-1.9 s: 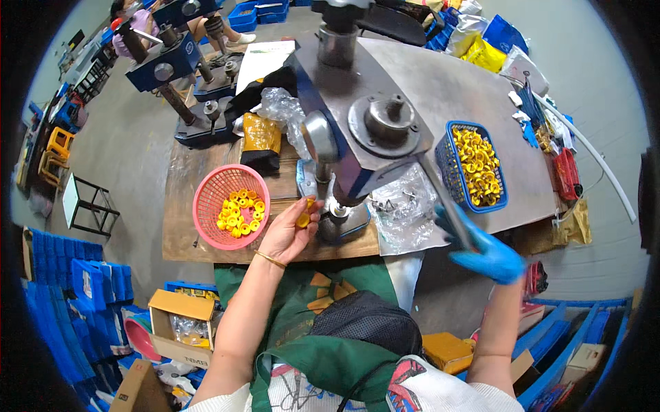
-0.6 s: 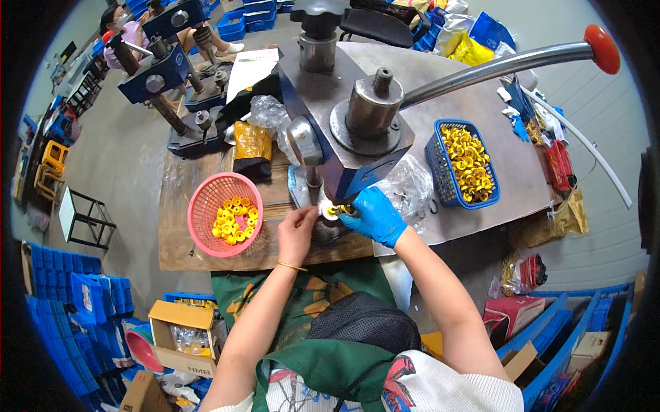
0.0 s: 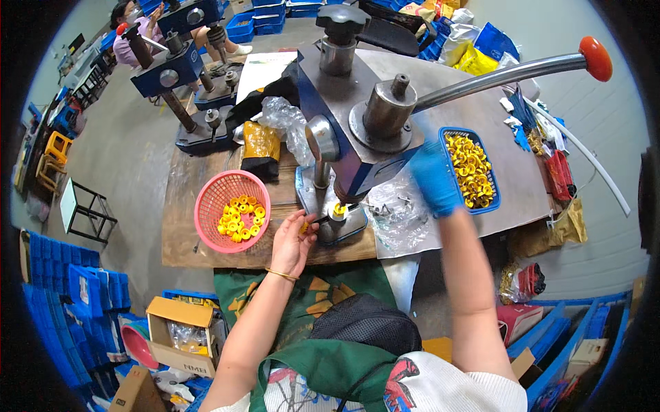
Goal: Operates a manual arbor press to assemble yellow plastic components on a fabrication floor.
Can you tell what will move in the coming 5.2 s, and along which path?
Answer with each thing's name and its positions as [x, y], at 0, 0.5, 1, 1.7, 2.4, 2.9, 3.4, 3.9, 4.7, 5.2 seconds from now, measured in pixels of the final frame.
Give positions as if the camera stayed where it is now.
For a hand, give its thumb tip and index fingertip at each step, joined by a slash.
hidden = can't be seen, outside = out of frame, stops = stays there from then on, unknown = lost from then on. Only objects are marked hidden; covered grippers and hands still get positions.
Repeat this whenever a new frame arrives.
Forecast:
steel press lever with red knob: [513, 74] [445, 204] [512, 75] [512, 75] [512, 75] [512, 75] [469, 202] [496, 70] [516, 77] [516, 77]
yellow plastic wheel: [339, 209] [339, 209] [339, 209] [464, 151] hidden hidden hidden hidden hidden hidden
yellow plastic wheel: [304, 228] [318, 221] [317, 227] [336, 214] [338, 214] [338, 214] [338, 214] [338, 214] [359, 209] [343, 209]
yellow plastic wheel: hidden hidden hidden hidden hidden [306, 222] [312, 216] [319, 216] [340, 212] hidden
left hand: [301, 217]/[304, 211] [314, 216]/[319, 211] [315, 216]/[320, 211] [340, 217]/[331, 212] [313, 212]/[318, 209] [314, 218]/[316, 210] [316, 209]/[323, 205] [314, 210]/[322, 208] [340, 218]/[339, 208] [307, 217]/[312, 205]
right hand: [403, 139]/[400, 119] [454, 265]/[453, 205] [404, 157]/[398, 142] [459, 152]/[464, 143] [349, 207]/[351, 202] [383, 182]/[383, 160] [499, 264]/[500, 190] [471, 129]/[458, 103] [356, 215]/[362, 199] [341, 217]/[344, 205]

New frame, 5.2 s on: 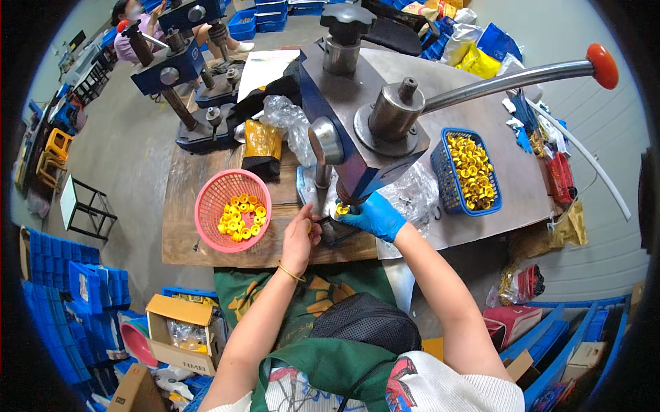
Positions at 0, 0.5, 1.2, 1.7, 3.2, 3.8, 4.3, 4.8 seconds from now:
steel press lever with red knob: [521, 78] [519, 116] [512, 75] [512, 75] [512, 75] [468, 198] [519, 78] [519, 78]
yellow plastic wheel: [342, 209] [339, 210] [339, 210] [427, 153] hidden hidden hidden hidden
yellow plastic wheel: hidden [321, 223] [316, 215] [337, 211] [338, 214] [338, 214] [341, 212] [355, 210]
yellow plastic wheel: hidden hidden hidden hidden [332, 221] [318, 218] [319, 213] [339, 213]
left hand: [306, 216]/[312, 204] [315, 214]/[324, 211] [320, 215]/[321, 208] [336, 219]/[328, 211] [331, 229]/[335, 209] [326, 222]/[321, 210] [321, 219]/[316, 209] [338, 219]/[334, 208]
right hand: [341, 217]/[344, 204] [615, 115]/[596, 73] [436, 156]/[424, 141] [418, 164]/[426, 151] [537, 83]/[514, 52] [524, 241]/[507, 178] [343, 217]/[340, 201] [354, 216]/[360, 202]

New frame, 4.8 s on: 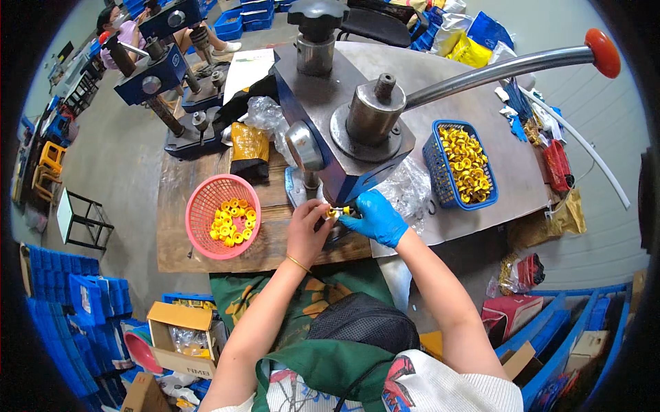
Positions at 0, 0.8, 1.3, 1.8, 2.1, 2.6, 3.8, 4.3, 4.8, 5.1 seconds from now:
steel press lever with red knob: [510, 69] [510, 69] [433, 202] [508, 66] [508, 66] [508, 66] [508, 66] [508, 66] [523, 84] [496, 166]
yellow plastic wheel: [346, 210] [331, 213] [331, 213] [331, 213] hidden hidden hidden hidden hidden hidden
yellow plastic wheel: hidden hidden hidden [220, 207] [230, 215] [278, 201] [332, 214] stops
left hand: [330, 219]/[326, 208] [229, 231]/[228, 218] [244, 225]/[246, 218] [220, 203]/[224, 194] [219, 200]/[224, 199] [268, 202]/[272, 191] [302, 215]/[306, 209] [294, 218]/[304, 210] [323, 227]/[319, 209] [330, 231]/[328, 207]
right hand: [346, 216]/[352, 201] [455, 101]/[443, 74] [452, 264]/[448, 204] [409, 157]/[403, 136] [335, 210]/[339, 197] [410, 174]/[411, 165] [353, 214]/[354, 202] [337, 212]/[342, 205] unknown

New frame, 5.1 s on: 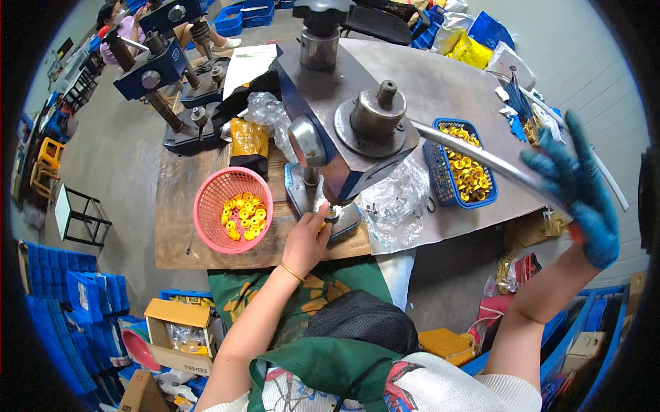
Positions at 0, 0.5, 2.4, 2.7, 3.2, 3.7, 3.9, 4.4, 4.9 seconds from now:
steel press lever with red knob: [498, 165] [464, 198] [505, 72] [435, 197] [516, 67] stops
yellow plastic wheel: [332, 211] [332, 211] [332, 211] [332, 211] [332, 211] [443, 151] [464, 150] hidden hidden
yellow plastic wheel: hidden hidden [301, 223] [311, 214] [315, 210] [334, 210] [331, 210] stops
left hand: [329, 228]/[327, 204] [315, 219]/[314, 212] [305, 227]/[308, 213] [302, 214]/[308, 204] [312, 214]/[312, 205] [329, 215]/[327, 207] [327, 223]/[329, 212] [241, 210]/[242, 199] [243, 212]/[248, 199]
right hand: [582, 214]/[559, 121] [491, 249]/[482, 178] [532, 76]/[535, 46] [447, 257]/[445, 199] [380, 175]/[376, 165] [429, 157]/[438, 142] [449, 151]/[455, 141] [378, 191]/[380, 189] [346, 199]/[345, 197]

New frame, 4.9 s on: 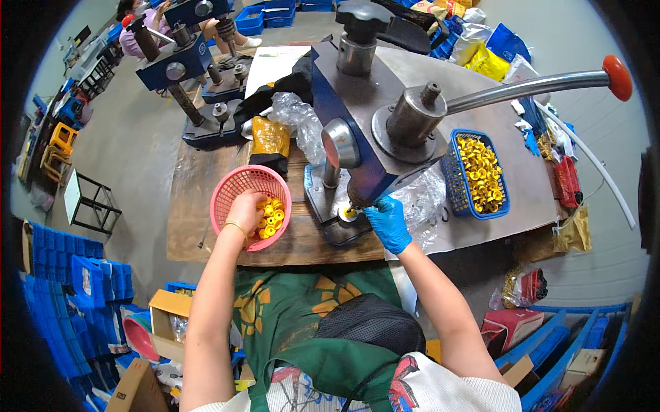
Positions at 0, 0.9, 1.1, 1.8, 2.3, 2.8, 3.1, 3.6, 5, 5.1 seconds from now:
steel press lever with red knob: [538, 87] [538, 87] [528, 94] [542, 160] [545, 110] stops
blue and steel arbor press: [373, 130] [373, 130] [373, 130] [387, 148] [374, 140] stops
yellow plastic wheel: [350, 213] [350, 213] [350, 213] [350, 213] [347, 217] [362, 216] [345, 214] [345, 217] [459, 168] [501, 175]
yellow plastic wheel: hidden [272, 194] [283, 200] [317, 213] [308, 227] [343, 217] hidden hidden hidden hidden
yellow plastic wheel: hidden [271, 207] [281, 212] [316, 228] [319, 228] [322, 227] [311, 226] [318, 226] [310, 224] [326, 216]
left hand: [260, 210]/[265, 198] [262, 191]/[271, 188] [275, 194]/[286, 190] [308, 210]/[318, 204] [325, 215]/[325, 212] [338, 224]/[333, 209] [314, 229]/[314, 211] [308, 221]/[310, 209] [324, 217]/[323, 215] [331, 215]/[331, 214]
right hand: [364, 203]/[363, 201] [527, 99]/[509, 70] [605, 130]/[580, 82] [617, 217]/[603, 161] [346, 221]/[349, 208] [361, 225]/[365, 209] [342, 222]/[342, 206] [620, 135]/[605, 82] [455, 175]/[463, 164] [497, 175]/[502, 170]

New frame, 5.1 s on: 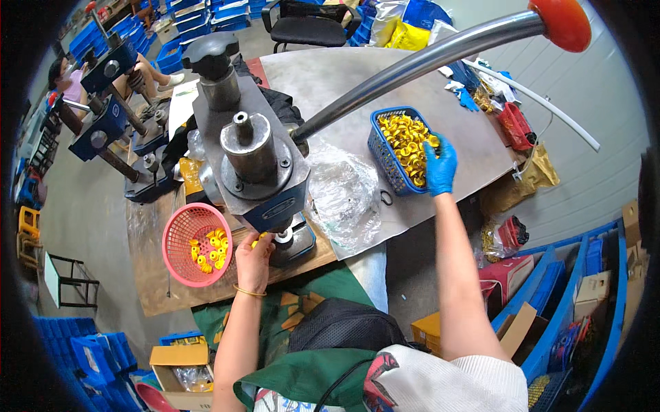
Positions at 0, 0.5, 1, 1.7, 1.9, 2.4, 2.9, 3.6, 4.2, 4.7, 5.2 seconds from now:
steel press lever with red knob: [440, 54] [440, 54] [440, 54] [440, 54] [440, 54] [380, 226] [436, 64] [436, 64] [436, 64] [430, 159] [429, 164]
yellow plastic wheel: [261, 237] [274, 236] [280, 235] [280, 235] [280, 235] [280, 235] [280, 235] [302, 224] [282, 231] stops
yellow plastic wheel: hidden [264, 249] [257, 247] [257, 257] [254, 256] [262, 251] [259, 250] [282, 233] hidden hidden hidden
yellow plastic wheel: hidden hidden hidden hidden hidden hidden hidden [273, 238] [254, 248] [265, 257] [258, 248]
left hand: [267, 234]/[268, 233] [281, 239]/[274, 235] [272, 235]/[268, 233] [251, 247]/[253, 237] [248, 247]/[250, 235] [254, 245]/[258, 234] [251, 245]/[254, 239] [283, 241]/[274, 229] [259, 248]/[258, 239] [260, 244]/[263, 235] [260, 250]/[260, 238]
right hand: [427, 144]/[433, 136] [310, 203]/[321, 201] [314, 202]/[315, 197] [286, 236]/[294, 230] [310, 190]/[306, 168] [406, 291]/[395, 216] [345, 148]/[329, 140] [298, 230]/[301, 212] [282, 239]/[278, 225] [616, 228]/[573, 111] [450, 201]/[444, 142]

